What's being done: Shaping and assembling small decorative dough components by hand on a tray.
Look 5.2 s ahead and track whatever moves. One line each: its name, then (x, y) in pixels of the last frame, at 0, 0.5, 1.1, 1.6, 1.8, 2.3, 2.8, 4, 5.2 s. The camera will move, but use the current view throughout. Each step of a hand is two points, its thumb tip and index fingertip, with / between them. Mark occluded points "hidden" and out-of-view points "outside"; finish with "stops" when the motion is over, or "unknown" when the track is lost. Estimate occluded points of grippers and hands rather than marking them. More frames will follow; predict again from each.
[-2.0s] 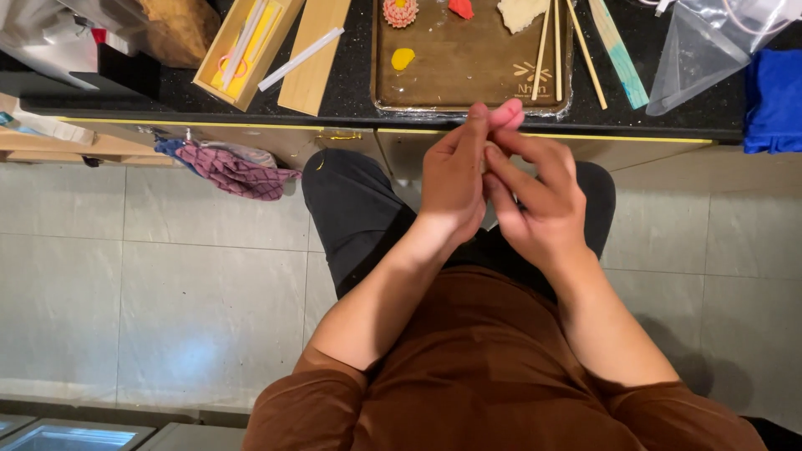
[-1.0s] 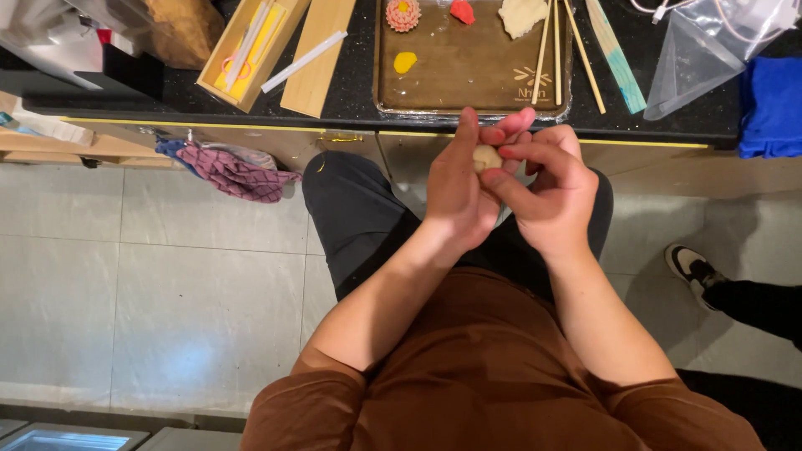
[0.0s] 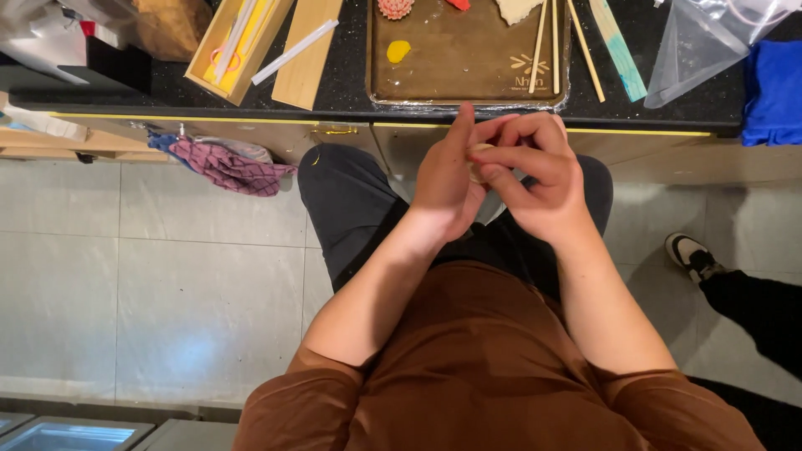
cream dough ball with red and yellow spots: (479, 160) (499, 148) (488, 170) (479, 163) (470, 153) (483, 166) (473, 158) (479, 167) (490, 160)
left hand: (464, 103)/(512, 115) (449, 112)/(494, 94) (468, 117)/(526, 126) (458, 115)/(508, 121) (436, 114)/(488, 102) (466, 116)/(511, 118) (449, 117)/(488, 129) (460, 111)/(510, 120) (461, 119)/(496, 104)
right hand: (486, 158)/(480, 150) (494, 167)/(510, 122) (476, 179)/(478, 150) (484, 165)/(478, 139) (471, 170)/(493, 133) (480, 182)/(488, 144) (480, 164)/(487, 159) (501, 169)/(484, 146) (475, 177)/(494, 139)

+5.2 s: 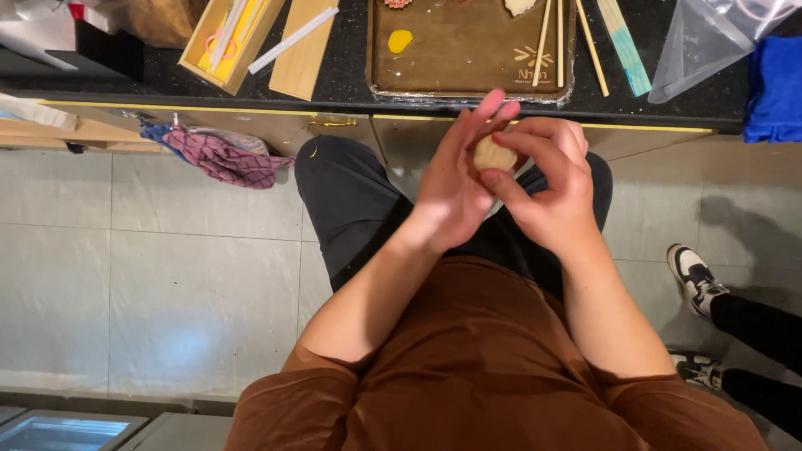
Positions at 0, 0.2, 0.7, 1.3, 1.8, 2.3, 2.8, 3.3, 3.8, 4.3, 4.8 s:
cream dough ball with red and yellow spots: (494, 154) (485, 167) (474, 158) (483, 156) (492, 153) (494, 158) (492, 167) (491, 169) (482, 159) (483, 159) (471, 151)
left hand: (465, 112)/(500, 96) (472, 118)/(511, 117) (464, 118)/(502, 104) (477, 118)/(513, 106) (484, 129)/(510, 101) (487, 131)/(521, 106) (496, 139)/(526, 118) (495, 142)/(526, 116) (480, 130)/(511, 109) (481, 123)/(515, 106) (456, 124)/(482, 106)
right hand: (479, 171)/(499, 133) (476, 176)/(482, 148) (479, 160)/(483, 140) (487, 160)/(488, 141) (509, 154)/(508, 129) (503, 161)/(523, 125) (496, 169)/(518, 137) (505, 162)/(519, 136) (509, 151)/(503, 140) (486, 164)/(487, 142) (474, 159)/(483, 140)

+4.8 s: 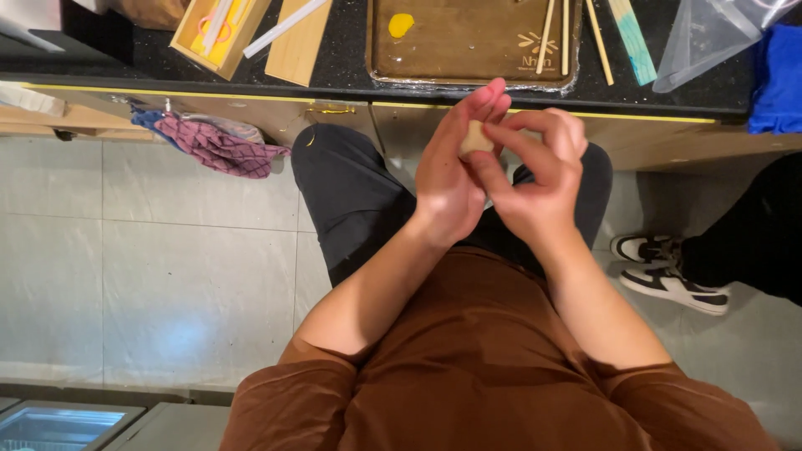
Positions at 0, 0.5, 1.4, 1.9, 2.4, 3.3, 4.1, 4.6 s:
cream dough ball with red and yellow spots: (476, 140) (480, 147) (486, 154) (487, 148) (490, 153) (493, 149) (493, 159) (501, 163)
left hand: (461, 112)/(488, 94) (471, 115)/(499, 95) (477, 106)/(519, 109) (479, 104)/(516, 97) (488, 108)/(520, 102) (482, 117)/(516, 98) (453, 104)/(511, 90) (465, 119)/(535, 139)
right hand: (479, 149)/(490, 129) (497, 147)/(505, 120) (485, 157)/(488, 149) (488, 152)/(491, 143) (491, 155)/(507, 131) (497, 151)/(508, 136) (477, 179)/(517, 131) (473, 189)/(504, 138)

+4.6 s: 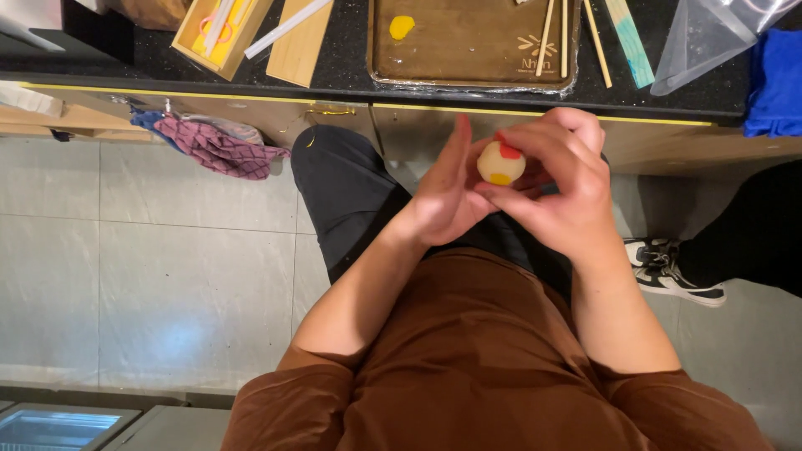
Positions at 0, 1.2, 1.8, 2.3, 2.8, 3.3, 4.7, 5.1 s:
cream dough ball with red and yellow spots: (501, 163) hidden (497, 165) (483, 165) (470, 166) (458, 166) (490, 185) (493, 174)
left hand: (466, 119)/(535, 139) (430, 232)/(430, 96) (461, 84)/(533, 76) (418, 87)/(488, 50) (468, 79)/(556, 112) (399, 81)/(477, 37) (428, 95)/(524, 69) (459, 94)/(547, 96)
right hand: (474, 188)/(505, 137) (502, 114)/(531, 82) (485, 189)/(500, 131) (459, 204)/(445, 154) (411, 257)/(371, 178) (588, 168)/(585, 36) (479, 217)/(496, 152) (476, 201)/(500, 139)

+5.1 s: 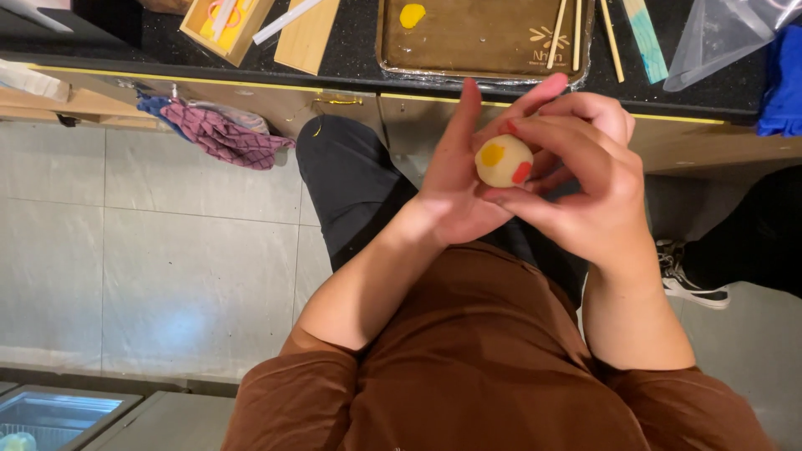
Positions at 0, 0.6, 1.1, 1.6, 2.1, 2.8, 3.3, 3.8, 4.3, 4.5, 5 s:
cream dough ball with red and yellow spots: (504, 162) (537, 132) (524, 131) (535, 147) (516, 137) (522, 129) (509, 92) (489, 39) stops
yellow dough lump: (412, 15) (412, 15) (412, 15) (412, 15) (412, 15) (412, 15) (412, 15) (412, 15) (412, 15) (416, 13) (497, 74)
left hand: (471, 80)/(561, 83) (493, 125)/(522, 107) (499, 128)/(523, 119) (491, 143)/(525, 122) (504, 174)/(502, 105) (505, 150)/(500, 80) (509, 116)/(493, 54) (432, 90)/(421, 55) (414, 18)/outside (417, 25)/(397, 15) (500, 85)/(491, 62)
right hand: (486, 189)/(513, 125) (506, 153)/(559, 108) (519, 169)/(550, 100) (518, 170)/(553, 111) (553, 152)/(576, 115) (514, 150)/(540, 95) (503, 114)/(531, 53) (468, 51)/(493, 17) (468, 56)/(494, 4) (501, 56)/(513, 30) (512, 76)/(518, 53)

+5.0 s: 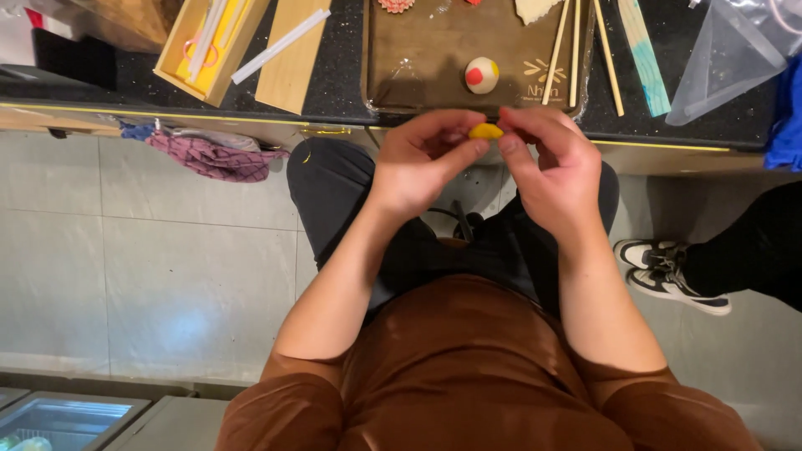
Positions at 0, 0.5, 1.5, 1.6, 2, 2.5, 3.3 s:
yellow dough lump: (486, 132) (501, 170) (426, 71) (420, 88) stops
tiny yellow dough bit: hidden hidden (524, 166) (515, 162) hidden hidden (479, 234)
left hand: (489, 143)/(480, 118) (502, 174)/(511, 155) (431, 69)/(427, 35) (459, 115)/(470, 98) (493, 198)/(494, 179) (476, 208)/(496, 184) (467, 216)/(483, 207)
right hand: (502, 135)/(509, 113) (522, 152)/(514, 153) (523, 170)/(523, 162) (519, 169)/(520, 157) (506, 203)/(504, 198) (498, 211)/(496, 210) (479, 243)/(477, 230)

